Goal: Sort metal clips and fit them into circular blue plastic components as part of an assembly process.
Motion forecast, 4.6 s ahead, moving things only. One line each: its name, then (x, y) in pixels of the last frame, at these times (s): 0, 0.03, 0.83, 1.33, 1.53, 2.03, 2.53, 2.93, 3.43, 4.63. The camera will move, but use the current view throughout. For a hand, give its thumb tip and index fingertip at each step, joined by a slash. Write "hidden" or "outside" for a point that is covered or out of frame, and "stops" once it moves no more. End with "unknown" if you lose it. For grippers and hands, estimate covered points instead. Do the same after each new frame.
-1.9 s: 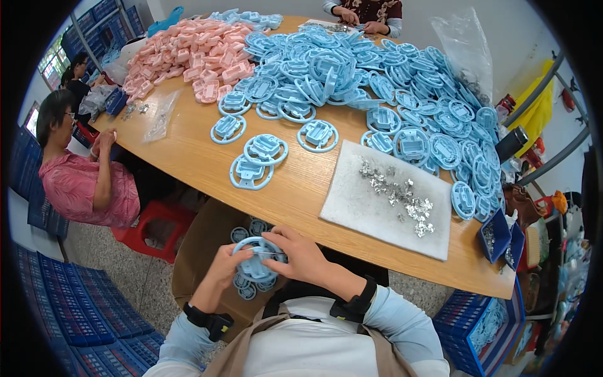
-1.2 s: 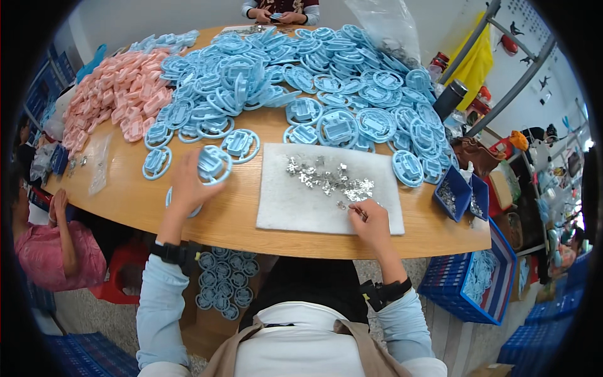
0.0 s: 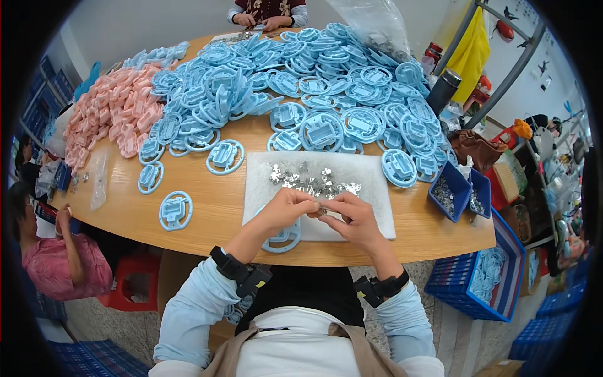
thin metal tool: (334, 212) (334, 212) (343, 200) (344, 199) (329, 214) (324, 234) (327, 240) (326, 241) (326, 242) (337, 228)
small metal clip: (321, 207) (322, 207) (320, 203) (322, 201) (323, 202) (316, 204) (319, 211) (320, 209) (317, 209) (327, 224)
left hand: (316, 206)/(321, 209) (316, 206)/(321, 210) (316, 209)/(324, 212) (321, 210)/(323, 212) (321, 210)/(322, 208) (317, 211)/(313, 213) (310, 219)/(313, 215) (313, 208)/(319, 216) (314, 213)/(316, 214) (282, 242)/(275, 208)
right hand: (323, 218)/(322, 201) (323, 219)/(322, 201) (320, 214)/(320, 196) (331, 204)/(322, 197) (332, 200)/(322, 194) (323, 208)/(316, 201) (323, 212)/(316, 210) (328, 210)/(318, 207) (323, 215)/(319, 206) (330, 227)/(333, 223)

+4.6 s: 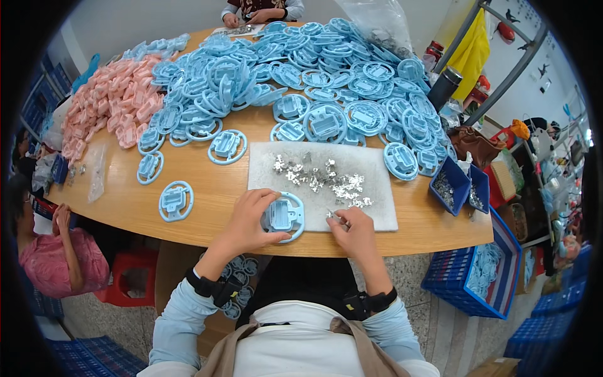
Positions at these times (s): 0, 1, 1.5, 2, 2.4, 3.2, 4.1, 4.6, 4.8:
round blue plastic component: (282, 217) (294, 226) (295, 225) (293, 226) (298, 220) (287, 233) (297, 234) (287, 209) (272, 203)
thin metal tool: (340, 220) (305, 210) (308, 213) (313, 217) (315, 203) (324, 212) (334, 216) (355, 192) hidden
left hand: (286, 232)/(279, 197) (297, 242)/(292, 201) (297, 242)/(294, 207) (296, 242)/(295, 210) (302, 234)/(297, 201) (287, 230)/(288, 216) (295, 230)/(297, 224) (272, 205)/(276, 199) (254, 204)/(266, 198)
right hand: (333, 218)/(336, 214) (304, 215)/(299, 208) (304, 214)/(303, 208) (305, 217)/(302, 208) (311, 211)/(312, 191) (297, 226)/(301, 207) (307, 228)/(312, 210) (341, 195)/(343, 187) (326, 189)/(328, 189)

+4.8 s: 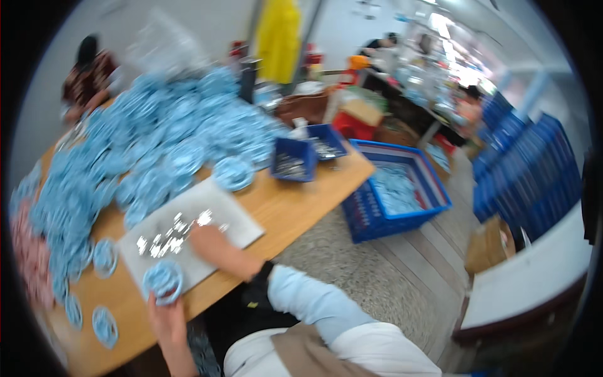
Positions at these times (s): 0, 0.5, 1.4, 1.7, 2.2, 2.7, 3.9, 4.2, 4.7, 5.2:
round blue plastic component: (163, 282) (173, 284) (179, 279) (185, 276) (188, 278) (188, 277) (183, 275) (195, 291) (194, 292) (186, 285)
thin metal tool: hidden hidden (205, 255) (200, 248) (177, 265) hidden hidden (202, 267) (203, 255) (186, 253)
left hand: (151, 292)/(157, 280) (181, 322)/(184, 317) (186, 289)/(173, 263) (194, 291)/(167, 261) (200, 285)/(174, 265) (199, 288)/(176, 268) (196, 287)/(169, 266) (184, 290)/(189, 287) (189, 291)/(186, 288) (174, 267)/(173, 262)
right hand: (195, 240)/(197, 239) (200, 232)/(198, 227) (207, 261)/(205, 256) (195, 256)/(196, 253) (182, 267)/(179, 262) (192, 270)/(179, 253) (199, 268)/(187, 255) (204, 276)/(193, 266) (197, 262)/(194, 258) (183, 256)/(182, 254)

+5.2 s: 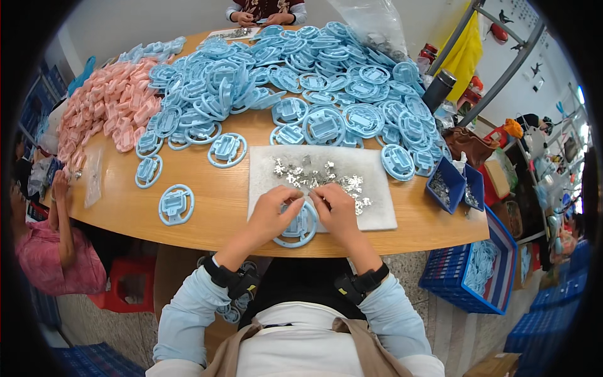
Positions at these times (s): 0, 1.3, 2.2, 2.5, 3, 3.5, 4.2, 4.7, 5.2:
round blue plastic component: (294, 222) (289, 222) (286, 230) (247, 273) hidden hidden hidden hidden hidden
round blue plastic component: (176, 205) (176, 205) (176, 205) (176, 205) (178, 203) (187, 217) (303, 221) stops
thin metal tool: (319, 198) (294, 211) hidden hidden (314, 227) (333, 201) (328, 208) (308, 209) (314, 208)
left hand: (300, 202)/(300, 196) (292, 235)/(289, 202) (278, 216)/(288, 215) (244, 262)/(249, 258) (173, 212)/(169, 192) (188, 231)/(186, 201) (309, 230)/(302, 196) (297, 210)/(301, 204) (304, 234)/(301, 206)
right hand: (314, 198)/(315, 196) (299, 217)/(295, 210) (292, 222)/(297, 201) (252, 266)/(247, 243) (311, 231)/(310, 226) (341, 204)/(340, 201) (321, 206)/(324, 204) (307, 212)/(307, 208) (312, 212)/(311, 205)

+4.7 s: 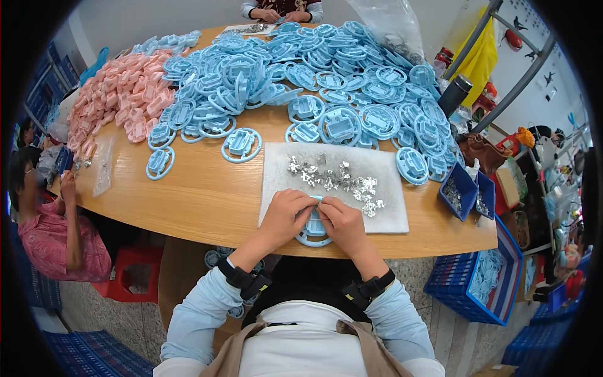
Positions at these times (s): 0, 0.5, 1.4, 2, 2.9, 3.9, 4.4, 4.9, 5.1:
round blue plastic component: (314, 221) (315, 221) (317, 219) (315, 218) (315, 247) (316, 234) (318, 227) stops
thin metal tool: (321, 208) (327, 207) hidden hidden (331, 224) (348, 196) (346, 204) (321, 201) (321, 210)
left hand: (310, 209)/(314, 203) (315, 233)/(314, 205) (316, 233)/(315, 201) (316, 231)/(314, 202) (311, 248)/(313, 242) (321, 260)/(321, 272) (317, 246)/(316, 209) (321, 242)/(315, 204) (320, 241)/(315, 204)
right hand: (320, 211)/(320, 207) (325, 212)/(324, 204) (326, 228)/(324, 208) (326, 225)/(324, 209) (322, 240)/(320, 219) (346, 202)/(346, 201) (333, 208)/(338, 206) (319, 211)/(321, 207) (319, 214)/(319, 208)

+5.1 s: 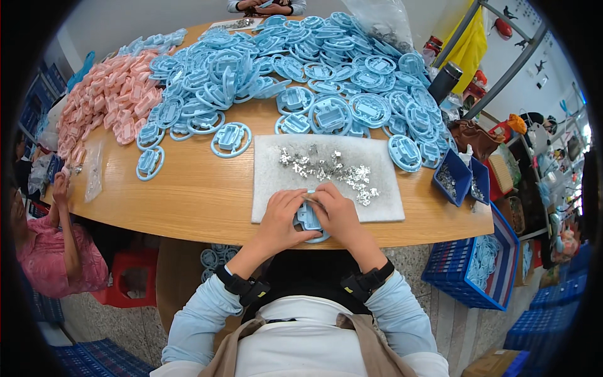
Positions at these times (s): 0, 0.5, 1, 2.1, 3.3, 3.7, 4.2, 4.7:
thin metal tool: (314, 201) hidden hidden hidden (332, 190) (303, 146) (337, 203) (335, 199)
left hand: (315, 233)/(308, 195) (313, 233)/(308, 200) (318, 223)/(306, 190) (312, 216)/(306, 192) (298, 207)/(300, 207) (301, 205)/(292, 184) (310, 238)/(306, 201) (314, 217)/(309, 197)
right hand: (312, 205)/(312, 199) (327, 210)/(329, 190) (325, 220)/(318, 197) (317, 224)/(313, 203) (327, 192)/(323, 187) (311, 156)/(314, 156) (338, 204)/(337, 200) (329, 200)/(328, 194)

